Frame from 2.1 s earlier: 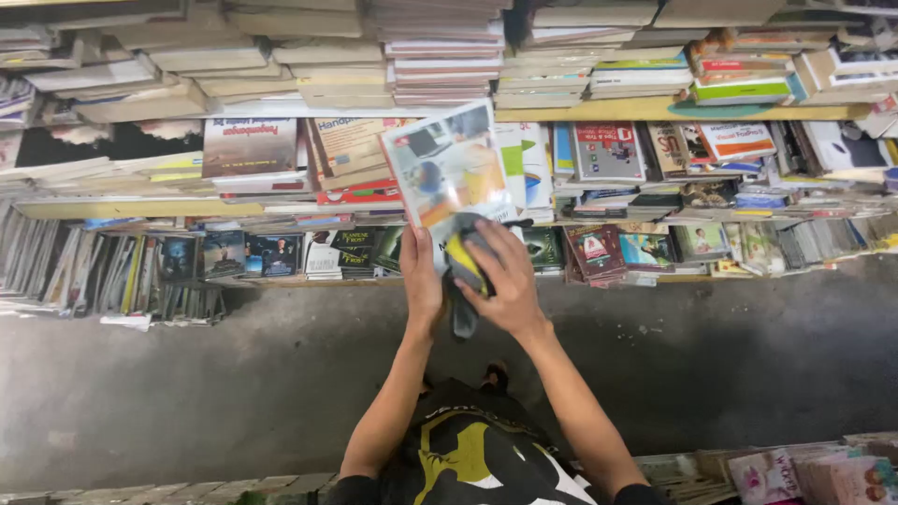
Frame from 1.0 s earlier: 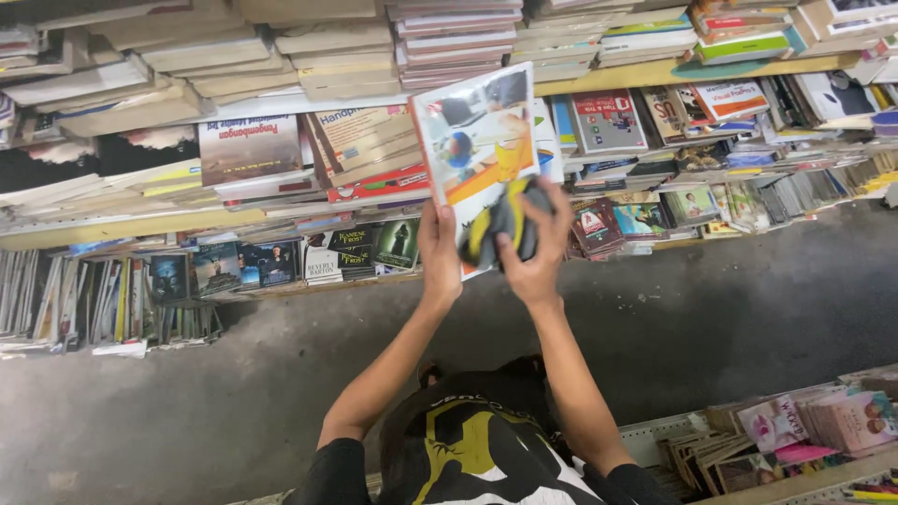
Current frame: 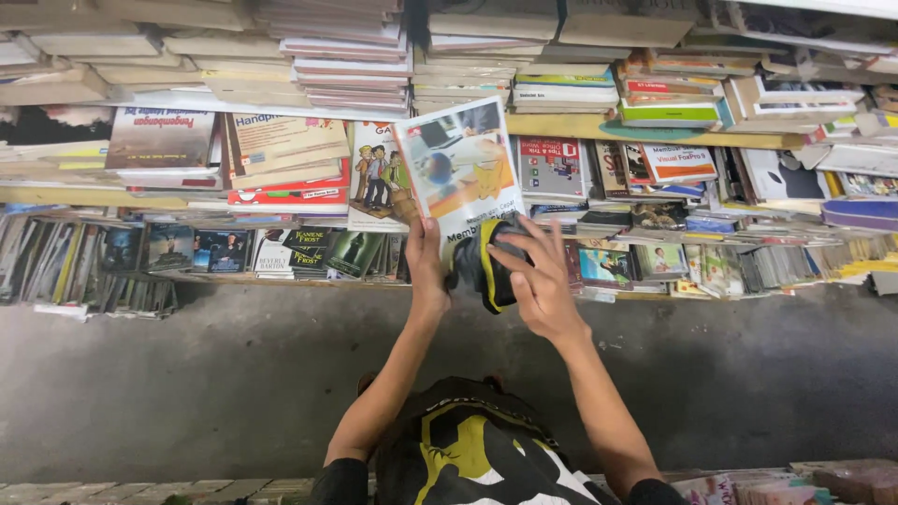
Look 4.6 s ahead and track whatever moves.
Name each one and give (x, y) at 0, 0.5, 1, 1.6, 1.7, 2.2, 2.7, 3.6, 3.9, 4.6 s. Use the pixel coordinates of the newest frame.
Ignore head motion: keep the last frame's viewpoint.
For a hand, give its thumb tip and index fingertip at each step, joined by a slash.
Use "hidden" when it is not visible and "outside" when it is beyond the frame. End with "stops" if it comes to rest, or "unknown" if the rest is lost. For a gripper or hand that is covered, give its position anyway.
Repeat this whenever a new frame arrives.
glossy white and orange book: (464, 189) (481, 182) (485, 194) (494, 195) (486, 192) (449, 204) (435, 225) (469, 218) (506, 222) (475, 216)
gray and yellow cleaning cloth: (488, 261) (496, 264) (495, 239) (498, 251) (499, 262) (481, 266) (447, 280) (455, 283) (524, 263) (499, 279)
left hand: (426, 212)/(432, 199) (449, 219)/(443, 193) (450, 222)/(454, 202) (458, 217)/(465, 195) (446, 221)/(452, 202) (409, 237)/(416, 208) (390, 245)/(408, 233) (428, 240)/(435, 223) (454, 257)/(473, 243) (434, 256)/(447, 240)
right hand: (513, 273)/(485, 249) (484, 265)/(510, 246) (473, 259)/(506, 237) (488, 262)/(511, 224) (489, 267)/(509, 236) (479, 265)/(504, 234) (446, 278)/(473, 250) (439, 289)/(469, 264) (519, 255)/(547, 245) (515, 276)/(520, 253)

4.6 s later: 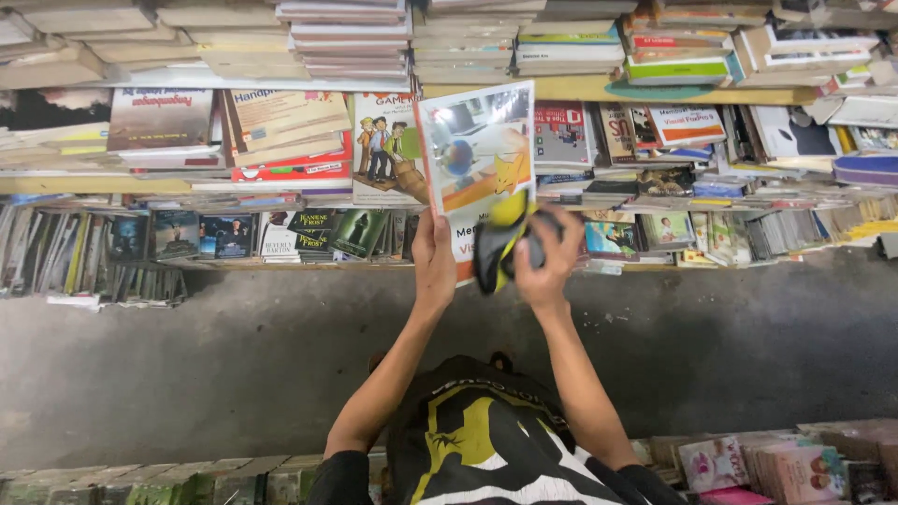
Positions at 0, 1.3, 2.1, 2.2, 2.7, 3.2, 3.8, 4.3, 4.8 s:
glossy white and orange book: (480, 180) (305, 190) (328, 171) (354, 180) (455, 190) (512, 188) (463, 172) (437, 178) (368, 192)
gray and yellow cleaning cloth: (505, 243) (359, 225) (345, 230) (383, 214) (484, 219) (532, 212) (482, 223) (471, 219) (403, 227)
left hand: (438, 221)/(452, 206) (251, 212)/(288, 221) (278, 200)/(301, 182) (293, 206)/(319, 194) (411, 214)/(432, 221) (463, 209)/(482, 206) (419, 201)/(439, 192) (396, 201)/(420, 199) (322, 217)/(349, 219)
right hand: (521, 239)/(527, 217) (343, 246)/(384, 214) (318, 266)/(346, 224) (359, 239)/(391, 201) (467, 236)/(483, 207) (505, 229)/(528, 202) (471, 248)/(482, 217) (458, 238)/(477, 212) (389, 240)/(400, 217)

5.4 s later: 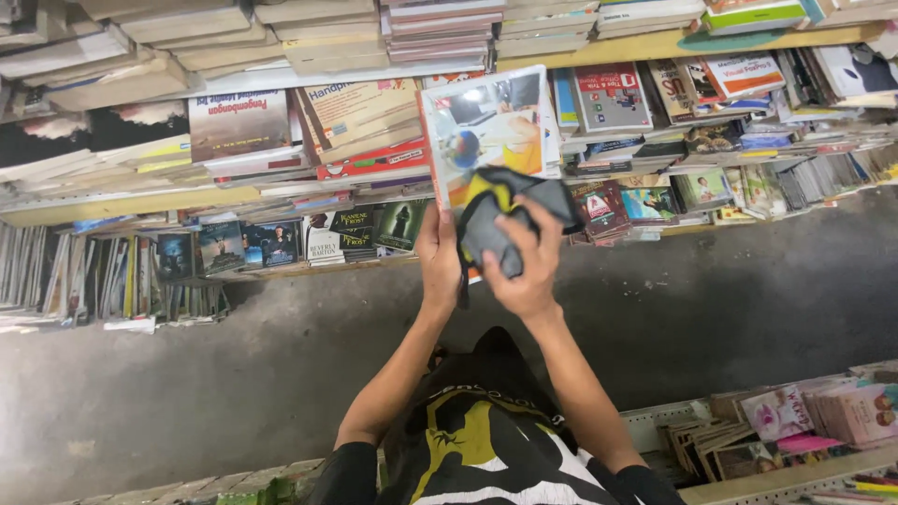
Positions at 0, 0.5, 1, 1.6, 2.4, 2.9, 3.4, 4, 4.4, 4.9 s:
glossy white and orange book: (492, 168) (532, 155) (612, 139) (637, 140) (626, 124) (604, 133) (588, 142) (588, 141) (589, 141) (527, 170)
gray and yellow cleaning cloth: (505, 217) (546, 203) (645, 187) (683, 143) (628, 186) (617, 183) (593, 197) (631, 187) (612, 194) (540, 218)
left hand: (446, 206)/(464, 210) (486, 191)/(502, 193) (571, 180)/(573, 166) (592, 173)/(601, 158) (590, 151)/(595, 136) (569, 159)/(572, 154) (553, 172)/(561, 163) (553, 185)/(551, 164) (544, 187)/(556, 177) (476, 208)/(492, 213)
right hand: (484, 250)/(498, 218) (529, 236)/(537, 206) (615, 225)/(651, 179) (663, 153)/(694, 121) (610, 216)/(618, 159) (621, 204)/(597, 172) (576, 224)/(589, 178) (623, 180)/(648, 145) (610, 187)/(630, 150) (536, 206)/(562, 169)

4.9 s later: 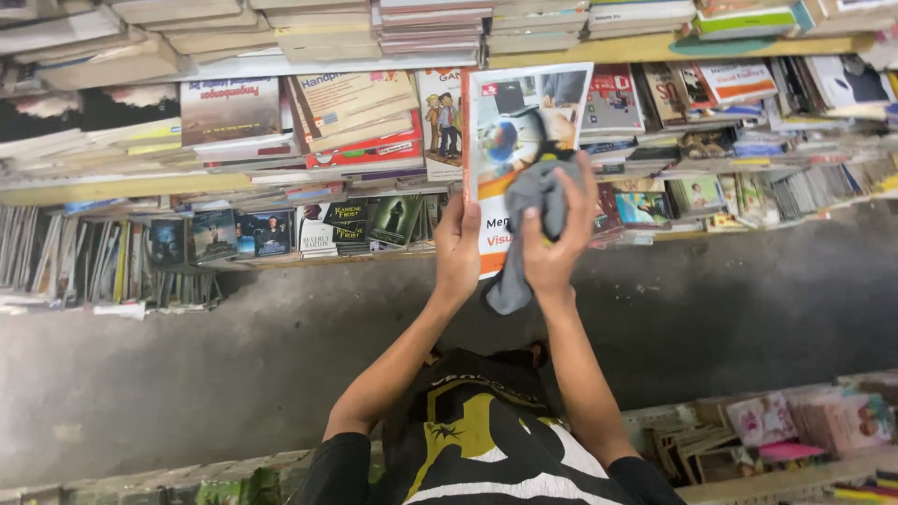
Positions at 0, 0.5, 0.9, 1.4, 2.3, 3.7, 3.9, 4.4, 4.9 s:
glossy white and orange book: (522, 168) (496, 162) (510, 152) (591, 144) (599, 138) (504, 162) (521, 143) (616, 127) (622, 136)
gray and yellow cleaning cloth: (532, 217) (492, 231) (508, 220) (615, 200) (630, 197) (521, 194) (529, 200) (645, 184) (658, 179)
left hand: (468, 205)/(485, 210) (446, 194)/(463, 186) (470, 186)/(485, 178) (555, 181)/(540, 150) (556, 177)/(567, 170) (457, 187)/(476, 187) (480, 165)/(500, 160) (570, 163)/(586, 163) (586, 172)/(594, 163)
right hand: (529, 205)/(557, 168) (486, 225)/(504, 193) (494, 226)/(509, 196) (627, 197)/(627, 169) (634, 184)/(650, 150) (520, 176)/(545, 140) (527, 201)/(529, 159) (642, 176)/(671, 142) (658, 162)/(684, 127)

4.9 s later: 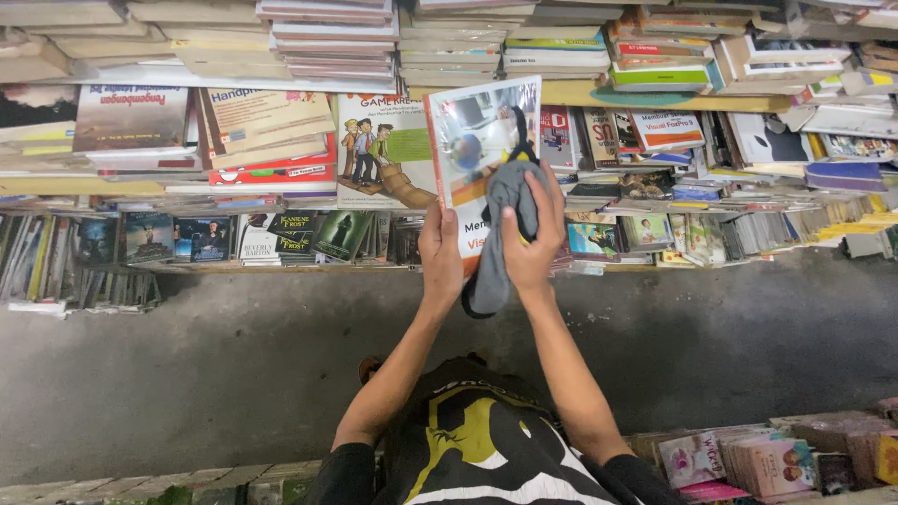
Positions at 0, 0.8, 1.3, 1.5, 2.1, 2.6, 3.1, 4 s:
glossy white and orange book: (485, 175) (349, 201) (313, 205) (282, 200) (425, 196) (513, 184) (490, 176) (357, 191)
gray and yellow cleaning cloth: (508, 222) (355, 246) (312, 264) (321, 264) (427, 243) (506, 254) (499, 250) (374, 250)
left hand: (448, 209)/(462, 199) (298, 234)/(323, 239) (265, 236)/(289, 250) (237, 228)/(272, 227) (384, 229)/(403, 234) (469, 214)/(487, 217) (452, 221)/(464, 214) (314, 230)/(337, 225)
right hand: (509, 204)/(528, 172) (361, 230)/(381, 199) (314, 247)/(330, 214) (328, 253)/(341, 221) (428, 227)/(448, 195) (505, 250)/(519, 217) (499, 245)/(513, 214) (385, 241)/(399, 209)

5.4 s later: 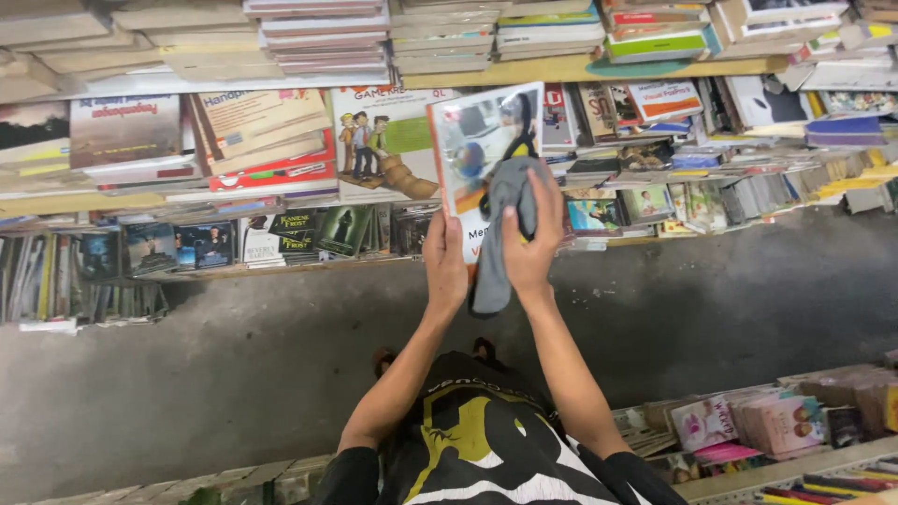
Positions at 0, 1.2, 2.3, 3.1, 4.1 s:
glossy white and orange book: (490, 182) (438, 183) (358, 179) (527, 182) (366, 180)
gray and yellow cleaning cloth: (508, 222) (465, 226) (356, 268) (552, 216) (371, 235)
left hand: (451, 218)/(467, 214) (400, 225)/(418, 224) (316, 223)/(339, 225) (488, 229)/(502, 223) (328, 214)/(348, 226)
right hand: (509, 206)/(527, 171) (472, 215)/(490, 182) (350, 271)/(359, 236) (554, 209)/(571, 174) (373, 230)/(381, 195)

